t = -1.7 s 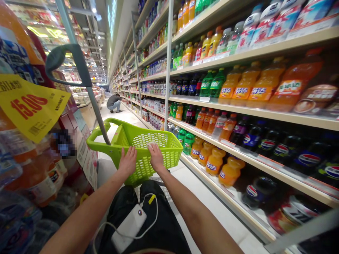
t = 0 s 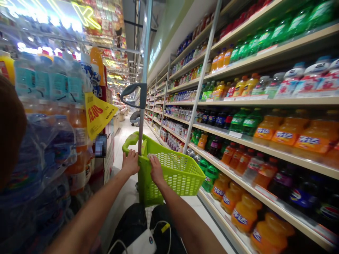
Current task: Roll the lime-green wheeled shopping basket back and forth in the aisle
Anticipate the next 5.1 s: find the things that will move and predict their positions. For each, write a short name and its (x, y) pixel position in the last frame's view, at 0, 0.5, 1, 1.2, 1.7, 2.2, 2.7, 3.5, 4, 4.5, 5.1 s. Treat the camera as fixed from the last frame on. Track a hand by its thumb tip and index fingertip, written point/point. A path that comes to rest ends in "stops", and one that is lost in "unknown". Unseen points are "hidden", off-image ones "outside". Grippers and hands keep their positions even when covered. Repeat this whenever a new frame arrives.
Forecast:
crumpled white wipe: (151, 157) (157, 141) (149, 127) (147, 144) (149, 133) (149, 140) (150, 155) (143, 156) (153, 158) (161, 162) (161, 164)
left hand: (138, 165)/(138, 152) (141, 166)/(144, 153) (141, 168)/(144, 155) (141, 168)/(144, 155) (139, 167)/(141, 154) (139, 168)/(141, 153) (139, 169)/(142, 154) (138, 166)/(141, 153) (140, 160)/(142, 156) (151, 170)/(153, 160) (154, 166)/(154, 157)
right hand: (154, 165)/(149, 157) (159, 152)/(154, 144) (151, 137)/(145, 133) (151, 154)/(145, 151) (151, 143)/(146, 139) (151, 149)/(146, 144) (151, 164)/(145, 160) (146, 169)/(141, 160) (155, 172)/(150, 161) (161, 175)/(158, 164) (162, 170)/(160, 159)

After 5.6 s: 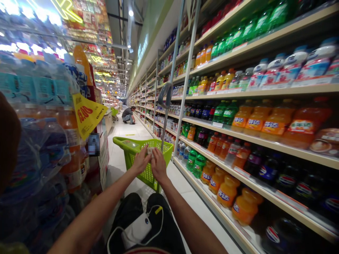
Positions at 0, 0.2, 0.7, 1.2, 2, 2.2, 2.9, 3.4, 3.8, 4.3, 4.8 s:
crumpled white wipe: (150, 151) (155, 151) (155, 153) (149, 149) (150, 153) (153, 154) (156, 155) (143, 149) (148, 152) (140, 147) (140, 150)
left hand: (149, 154)/(149, 145) (153, 152)/(154, 148) (155, 158)/(154, 149) (146, 152)/(149, 145) (146, 153)/(150, 150) (150, 155)/(153, 151) (152, 156)/(157, 150) (139, 152)/(143, 147) (143, 154)/(148, 149) (138, 149)/(140, 144) (136, 153)/(139, 148)
right hand: (153, 157)/(150, 149) (154, 154)/(155, 146) (156, 152)/(158, 146) (160, 158)/(159, 150) (154, 162)/(154, 153) (160, 164)/(159, 154) (168, 163)/(166, 155) (167, 163)/(166, 154) (159, 163)/(157, 153) (160, 163)/(159, 152) (163, 165)/(160, 154)

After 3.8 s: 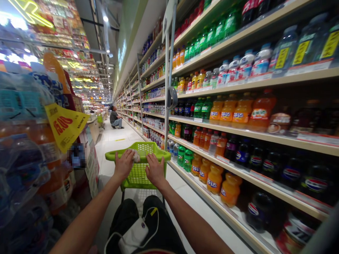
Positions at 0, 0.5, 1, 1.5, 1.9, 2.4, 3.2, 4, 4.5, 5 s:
lime-green wheeled shopping basket: (140, 164) (140, 165) (139, 166) (134, 166) stops
crumpled white wipe: (136, 157) (127, 153) (128, 155) (108, 155) (113, 160) (123, 158) (123, 155) (127, 155) (131, 154) (137, 156)
left hand: (131, 159)/(135, 153) (125, 155)/(127, 150) (124, 159)/(127, 153) (104, 158)/(106, 153) (109, 163)/(112, 157) (119, 162)/(122, 156) (119, 159)/(121, 153) (123, 157)/(126, 152) (127, 158)/(130, 152) (133, 159)/(136, 154)

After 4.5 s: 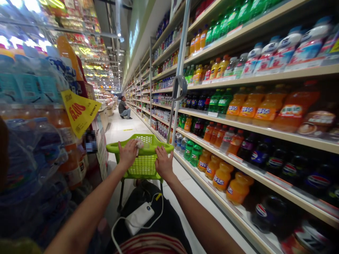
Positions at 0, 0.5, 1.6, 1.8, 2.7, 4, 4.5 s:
crumpled white wipe: (140, 144) (146, 147) (154, 148) (153, 145) (157, 148) (166, 146) (156, 146)
left hand: (136, 147)/(139, 142) (142, 149)/(145, 144) (150, 149)/(153, 145) (149, 148)/(149, 140) (137, 157)/(137, 145) stops
right hand: (158, 160)/(155, 149) (162, 159)/(160, 148) (163, 157)/(160, 146) (159, 154)/(156, 144) (160, 153)/(156, 144) (166, 150)/(164, 143) (158, 153)/(155, 143)

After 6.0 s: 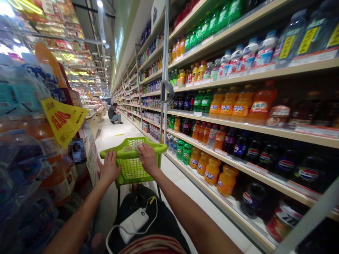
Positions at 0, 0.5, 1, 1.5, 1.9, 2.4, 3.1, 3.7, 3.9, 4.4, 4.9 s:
lime-green wheeled shopping basket: (135, 160) (136, 159) (140, 159) stops
crumpled white wipe: (138, 147) (127, 150) (136, 149) (140, 148) (137, 148) (127, 151) (139, 151) (138, 151) (138, 149) (123, 151) (124, 150)
left hand: (119, 164)/(115, 151) (116, 163)/(111, 151) (121, 164)/(118, 151) (126, 164)/(124, 152) unknown
right hand: (142, 155)/(138, 147) (131, 157)/(125, 150) (136, 157)/(134, 147) (143, 155)/(139, 146) (139, 154)/(136, 147) (130, 158)/(127, 149) (147, 158)/(144, 145) stops

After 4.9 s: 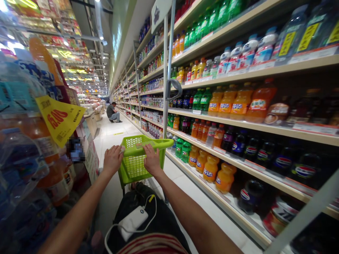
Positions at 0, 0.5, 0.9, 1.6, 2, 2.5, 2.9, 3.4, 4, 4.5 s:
lime-green wheeled shopping basket: (141, 157) (141, 157) (140, 154) (137, 149) (137, 148) (135, 147) (132, 143) (131, 142) (132, 147) (135, 148)
crumpled white wipe: (122, 149) (124, 149) (122, 146) (132, 145) (136, 144) (135, 142) (140, 140) (142, 140) (143, 144) (138, 148)
left hand: (122, 152)/(122, 147) (124, 150)/(125, 148) (122, 148)/(123, 146) (130, 149)/(132, 143) (134, 145)/(136, 142) (134, 145)/(136, 140) (139, 144)/(141, 139) (141, 143)/(144, 139) (141, 147)/(143, 142) (137, 151)/(139, 147)
right hand: (147, 158)/(143, 146) (145, 159)/(143, 146) (143, 156)/(140, 144) (151, 147)/(148, 138) (140, 150)/(137, 141) (147, 146)/(143, 140) (143, 145)/(140, 141) (151, 144)/(148, 140) (151, 147)/(150, 141) (145, 151)/(144, 147)

